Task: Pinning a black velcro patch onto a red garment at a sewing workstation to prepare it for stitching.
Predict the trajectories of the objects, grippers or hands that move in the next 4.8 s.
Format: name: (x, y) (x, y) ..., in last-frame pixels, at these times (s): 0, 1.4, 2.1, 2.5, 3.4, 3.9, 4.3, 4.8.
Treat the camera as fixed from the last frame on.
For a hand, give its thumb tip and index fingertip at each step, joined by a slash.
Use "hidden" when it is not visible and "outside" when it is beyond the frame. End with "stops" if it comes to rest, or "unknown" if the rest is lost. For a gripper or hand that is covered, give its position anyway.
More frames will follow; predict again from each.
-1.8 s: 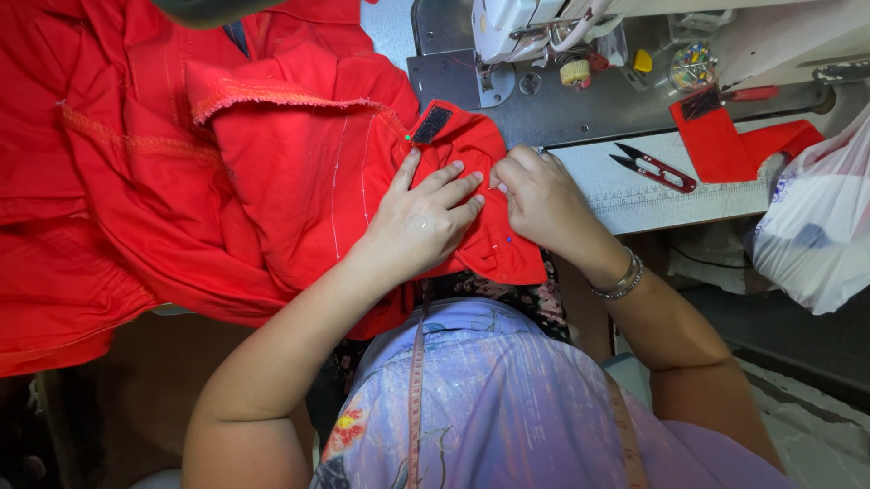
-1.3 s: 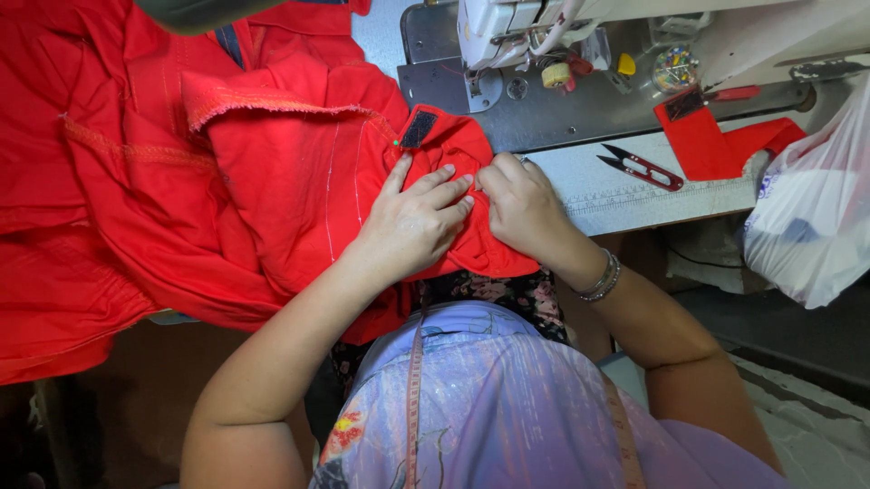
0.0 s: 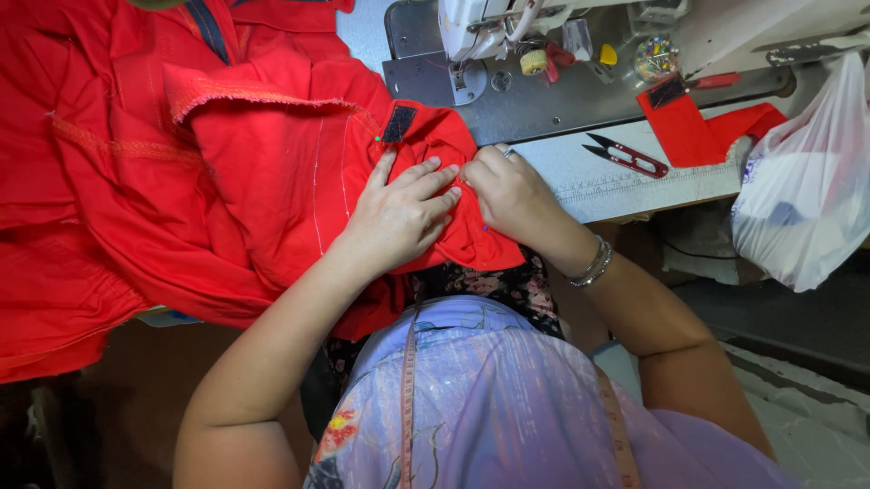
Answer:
red garment with velcro cuff: (252, 181) (264, 175) (266, 171) (262, 171) (266, 173) stops
left hand: (448, 218)/(456, 198) (445, 166)/(445, 106) (439, 157)/(431, 138) (439, 187)/(438, 195) (456, 184)/(452, 188) (465, 177)/(462, 187) (475, 220)/(475, 184) (472, 214)/(472, 181)
right hand: (476, 181)/(468, 180) (482, 239)/(479, 228) (486, 230)/(484, 228) (475, 203)/(472, 184) (496, 192)/(490, 188) (498, 192)/(495, 191) (496, 192)/(494, 190) (496, 211)/(493, 193)

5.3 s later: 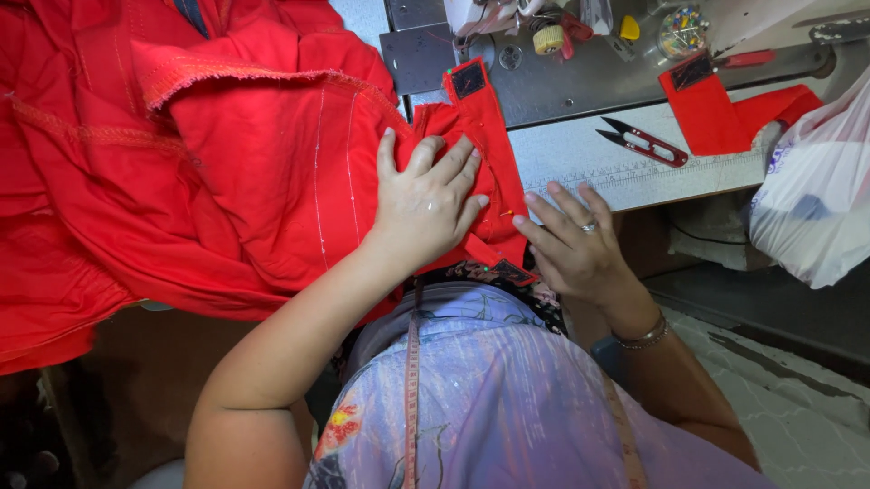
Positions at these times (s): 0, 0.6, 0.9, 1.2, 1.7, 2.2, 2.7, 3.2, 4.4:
left hand: (485, 196)/(476, 156) (476, 189)/(476, 162) (464, 184)/(456, 168) (467, 182)/(458, 166) (467, 199)/(477, 159) (469, 182)/(471, 150) (467, 230)/(462, 172) (463, 189)/(461, 193) (469, 178)/(470, 184)
right hand: (526, 237)/(513, 219) (501, 264)/(500, 252) (495, 268)/(500, 257) (500, 267)/(501, 249) (504, 263)/(497, 248) (508, 264)/(488, 251) (518, 285)/(484, 281) (490, 200)/(496, 174) (508, 210)/(506, 185)

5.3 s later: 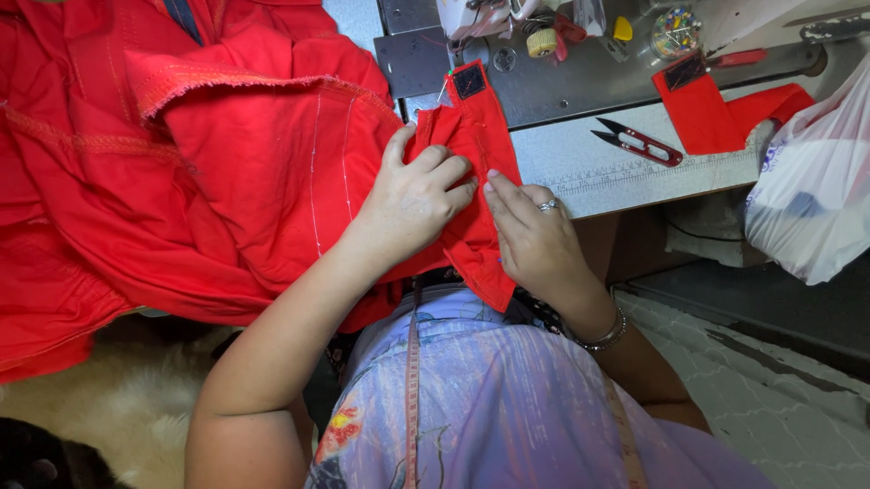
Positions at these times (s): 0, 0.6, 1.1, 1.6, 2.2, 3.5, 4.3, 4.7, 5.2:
left hand: (466, 184)/(469, 189) (461, 186)/(468, 189) (436, 177)/(428, 156) (414, 109)/(410, 100) (465, 219)/(468, 198) (467, 220)/(476, 167) (485, 199)/(476, 162) (490, 212)/(477, 162) (483, 215)/(470, 156)
right hand: (502, 217)/(484, 190) (505, 216)/(496, 185) (493, 220)/(477, 194) (481, 236)/(478, 195) (494, 225)/(483, 192) (519, 247)/(491, 228) (513, 269)/(495, 267) (505, 289)/(498, 276) (489, 175)/(489, 171)

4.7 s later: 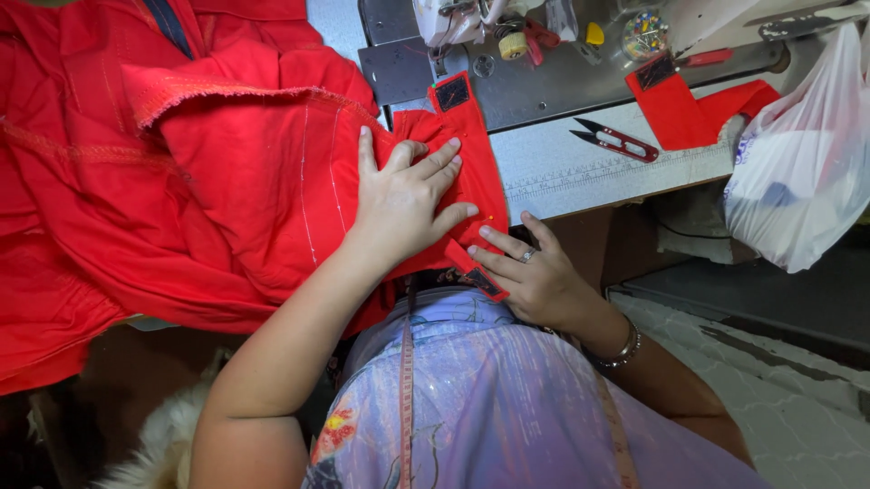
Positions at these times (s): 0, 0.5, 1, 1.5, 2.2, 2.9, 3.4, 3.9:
left hand: (472, 209)/(458, 161) (466, 212)/(450, 155) (463, 214)/(440, 141) (460, 217)/(443, 147) (462, 216)/(448, 150) (467, 207)/(460, 190) stops
right hand: (490, 283)/(483, 271) (471, 174)/(470, 170) (462, 188)/(469, 186) (490, 182)/(488, 189) (506, 188)/(509, 196) (671, 55)/(666, 37) (680, 20)/(680, 20) (533, 168)/(536, 170)

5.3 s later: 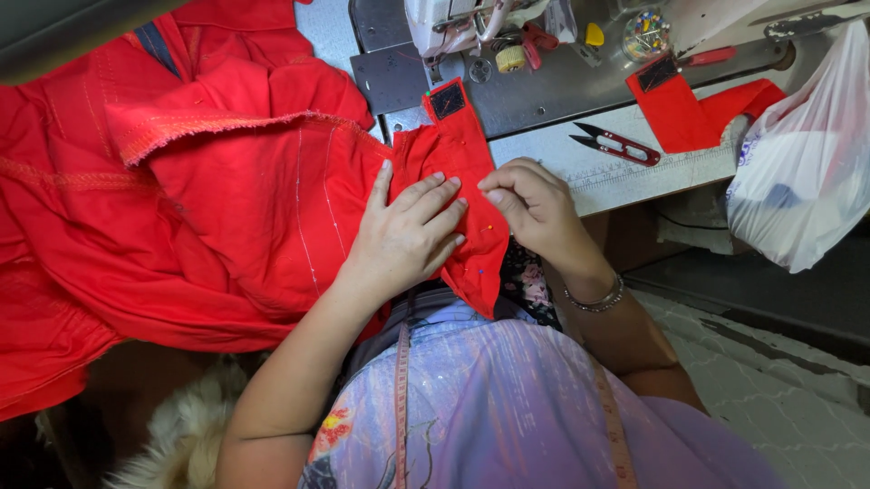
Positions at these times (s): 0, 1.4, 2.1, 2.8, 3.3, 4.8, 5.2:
ball-head sewing pin: (483, 192) (475, 195) (480, 199) (476, 204) (468, 208) hidden hidden
left hand: (465, 235)/(463, 207) (462, 231)/(459, 212) (463, 238)/(458, 215) (458, 246)/(457, 219) (457, 245)/(456, 220) (405, 155)/(401, 143) (401, 168)/(407, 165)
right hand: (487, 186)/(481, 188) (492, 195)/(486, 199) (486, 194)/(481, 196) (480, 201)/(476, 200) (479, 199)/(473, 202) (461, 265)/(463, 233) (463, 280)/(430, 280)

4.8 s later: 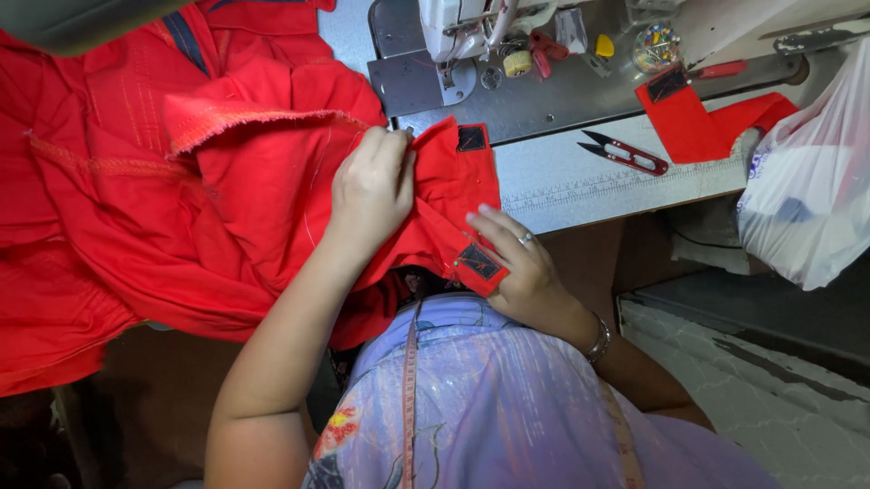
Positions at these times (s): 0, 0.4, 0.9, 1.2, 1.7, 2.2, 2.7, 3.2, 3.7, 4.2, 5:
left hand: (412, 156)/(408, 144) (407, 168)/(412, 165) (419, 189)/(408, 151) (423, 196)/(422, 143) (439, 195)/(414, 112) (439, 162)/(441, 156) (421, 138)/(425, 136) (436, 136)/(433, 104) (426, 127)/(421, 108) (421, 117)/(421, 107) (425, 136)/(421, 110)
right hand: (461, 264)/(465, 233) (461, 277)/(430, 277) (481, 212)/(476, 192) (475, 192)/(479, 176) (479, 190)/(482, 188) (476, 159)/(478, 118) (472, 117)/(466, 95) (459, 113)/(450, 85) (448, 118)/(443, 89) (449, 124)/(448, 104) (450, 138)/(447, 120)

